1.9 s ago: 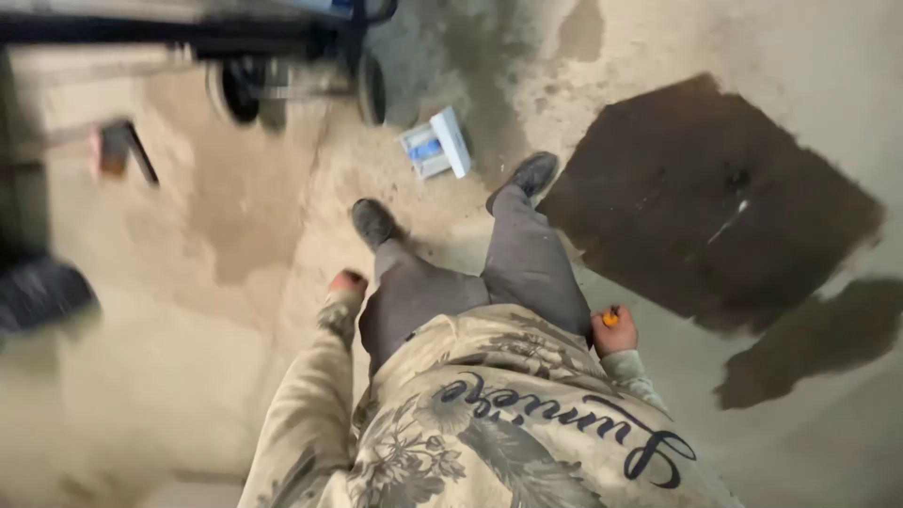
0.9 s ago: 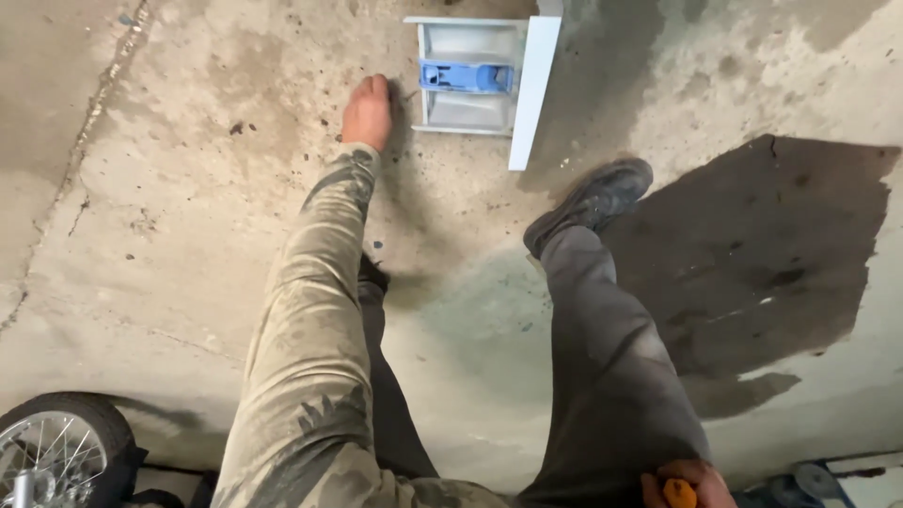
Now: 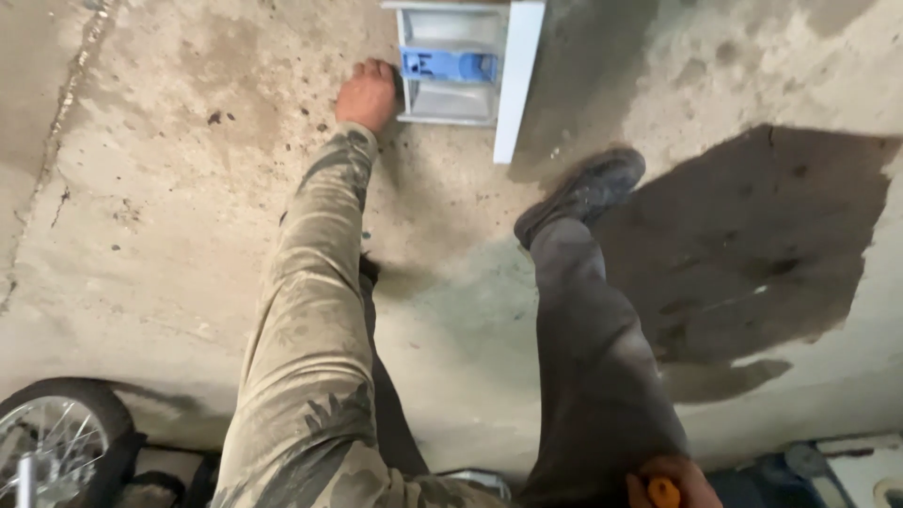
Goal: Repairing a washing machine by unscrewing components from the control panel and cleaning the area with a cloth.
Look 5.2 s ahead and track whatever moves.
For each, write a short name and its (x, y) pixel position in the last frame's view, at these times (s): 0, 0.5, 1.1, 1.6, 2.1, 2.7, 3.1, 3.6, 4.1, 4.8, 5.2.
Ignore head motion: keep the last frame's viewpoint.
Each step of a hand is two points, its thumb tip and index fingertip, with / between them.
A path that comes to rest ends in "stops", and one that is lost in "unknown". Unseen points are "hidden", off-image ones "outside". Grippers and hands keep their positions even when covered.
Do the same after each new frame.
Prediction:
left hand: (383, 80)/(381, 69) (464, 348)/(460, 359) unknown
right hand: (636, 473)/(657, 464) (636, 493)/(653, 472) unknown

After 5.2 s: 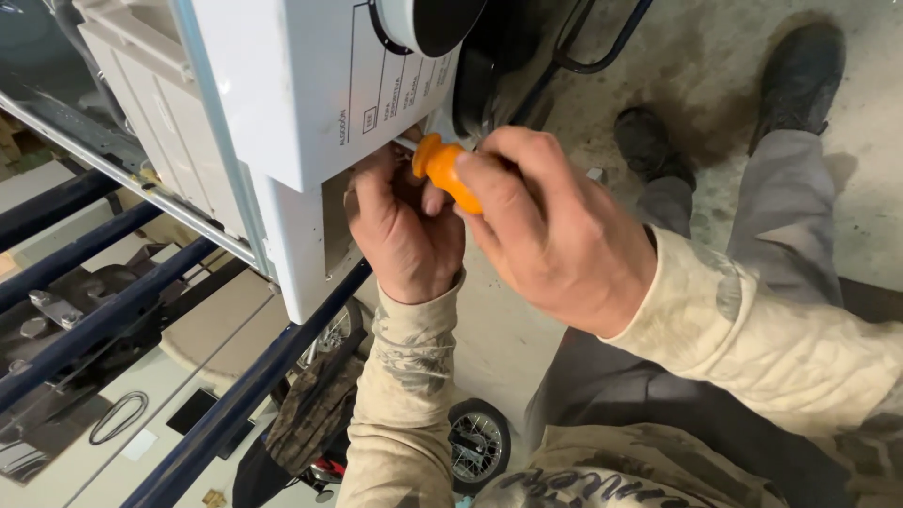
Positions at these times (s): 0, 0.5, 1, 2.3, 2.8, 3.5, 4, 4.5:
stubby orange screwdriver: (444, 168) (454, 179) (452, 178) (432, 178) (435, 178) (457, 171) (466, 159) (432, 186)
left hand: (372, 145)/(393, 129) (383, 146)/(403, 131) (395, 142)/(405, 120) (398, 143)/(414, 122) (405, 137)/(423, 119) (402, 131)/(417, 123) (406, 129)/(420, 130) (412, 132)/(421, 135)
right hand: (474, 208)/(473, 152) (465, 205)/(471, 166) (468, 237)/(501, 172) (433, 248)/(469, 161) (447, 217)/(466, 157) (453, 199)/(480, 155) (490, 178)/(477, 187) (420, 240)/(472, 151)

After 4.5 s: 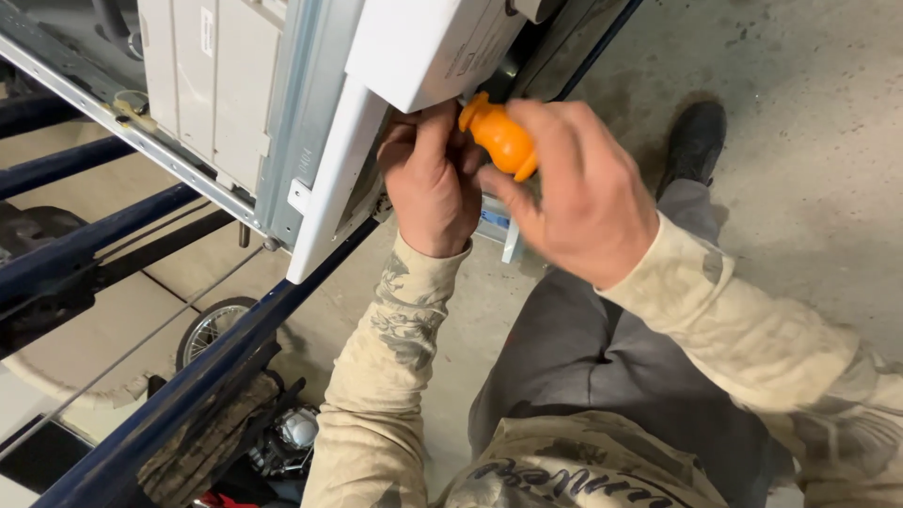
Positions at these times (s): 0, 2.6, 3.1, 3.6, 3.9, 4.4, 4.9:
stubby orange screwdriver: (497, 135) (487, 125) (496, 129) (495, 130) (499, 114) (492, 111) (484, 115)
right hand: (498, 173)/(523, 117) (501, 161)/(522, 122) (485, 163)/(532, 98) (481, 169)/(534, 106) (494, 150)/(524, 108) (495, 132)/(508, 104) (514, 112)/(495, 120)

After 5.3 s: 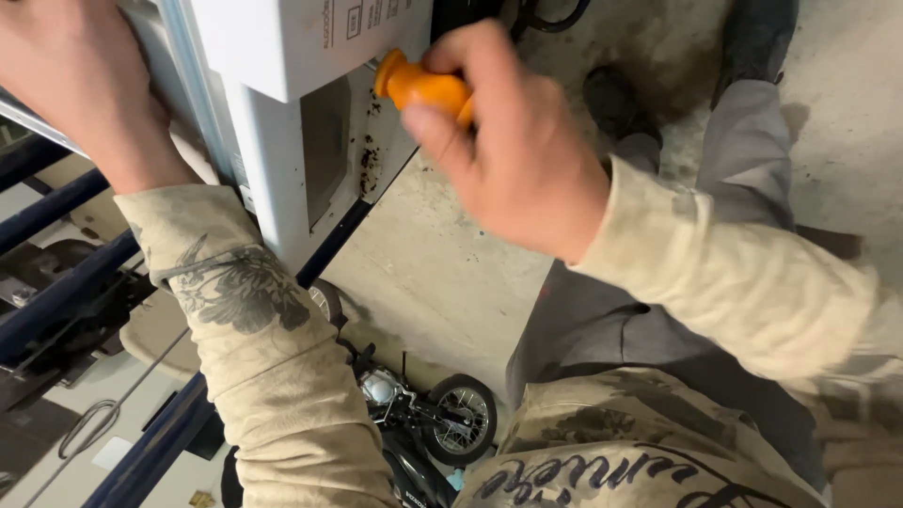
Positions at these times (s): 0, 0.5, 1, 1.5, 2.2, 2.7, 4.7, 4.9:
stubby orange screwdriver: (420, 87) (419, 85) (405, 81) (425, 91) (421, 94) (403, 94) (400, 76) (418, 90)
right hand: (412, 115)/(449, 68) (409, 114)/(440, 77) (411, 124)/(432, 62) (412, 115)/(447, 60) (418, 74)/(410, 96) (395, 124)/(429, 88) (423, 90)/(430, 88) (403, 112)/(444, 78)

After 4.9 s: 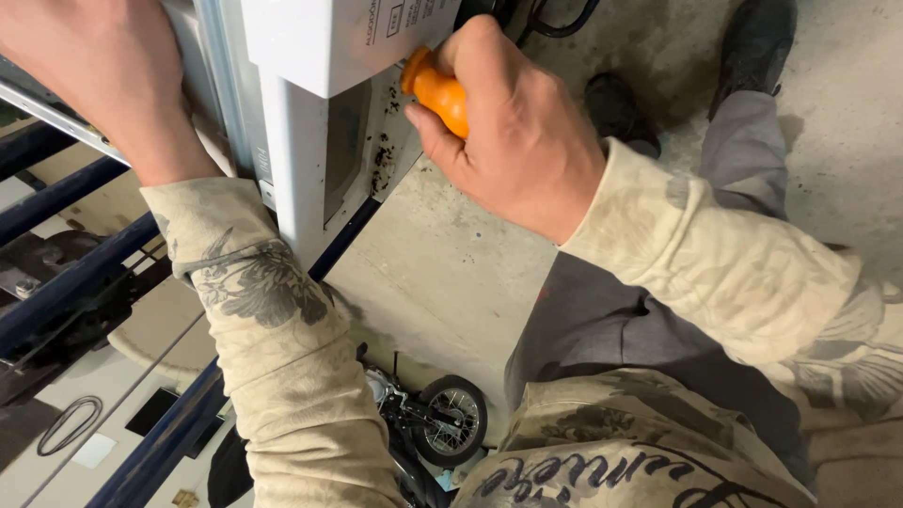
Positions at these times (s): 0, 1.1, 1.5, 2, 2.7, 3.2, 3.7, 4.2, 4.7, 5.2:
stubby orange screwdriver: (435, 92) (426, 90) (438, 103) (417, 92) (437, 85) (422, 89) (417, 74) (426, 78) (433, 93) (434, 103)
right hand: (419, 113)/(462, 81) (407, 115)/(447, 89) (434, 75)/(419, 88) (407, 120)/(442, 77) (403, 112)/(451, 52) (435, 103)/(447, 78) (440, 88)/(451, 95) (440, 96)/(441, 92) (412, 106)/(456, 69) (433, 70)/(410, 65)

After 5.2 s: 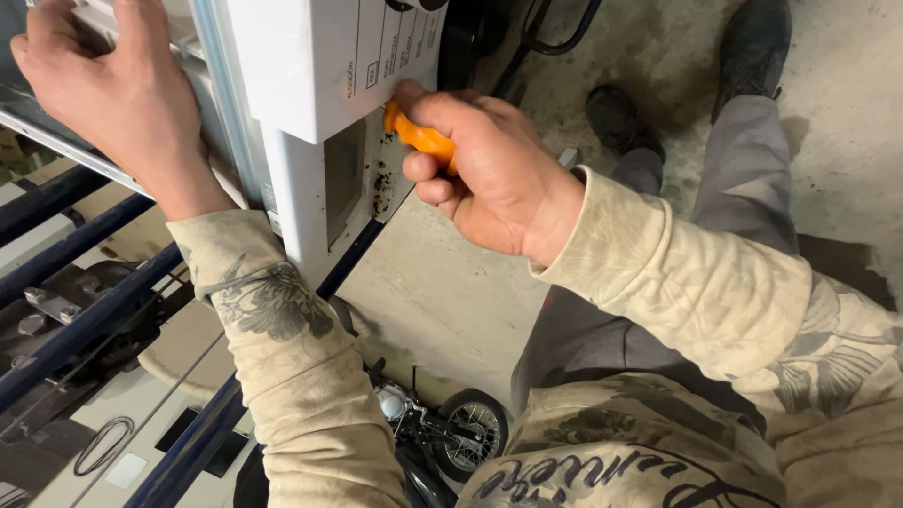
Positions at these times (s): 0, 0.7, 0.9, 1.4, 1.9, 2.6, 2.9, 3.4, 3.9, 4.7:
stubby orange screwdriver: (419, 134) (413, 123) (418, 118) (415, 122) (386, 115) (421, 118) (425, 114) (423, 125) (425, 118) (532, 328)
left hand: (137, 2)/outside (134, 3)/(96, 15) outside outside/(97, 23) outside/(95, 30) outside/(83, 1) (129, 3)/(83, 2) (135, 27)/(79, 7) outside (459, 303)/(467, 276)
right hand: (415, 105)/(396, 100) (389, 132)/(428, 114) (395, 116)/(408, 114) (391, 143)/(420, 111) (407, 130)/(419, 125) (389, 132)/(403, 108) (393, 131)/(401, 123) (390, 145)/(429, 98) (392, 136)/(406, 119) (523, 346)/(527, 315)

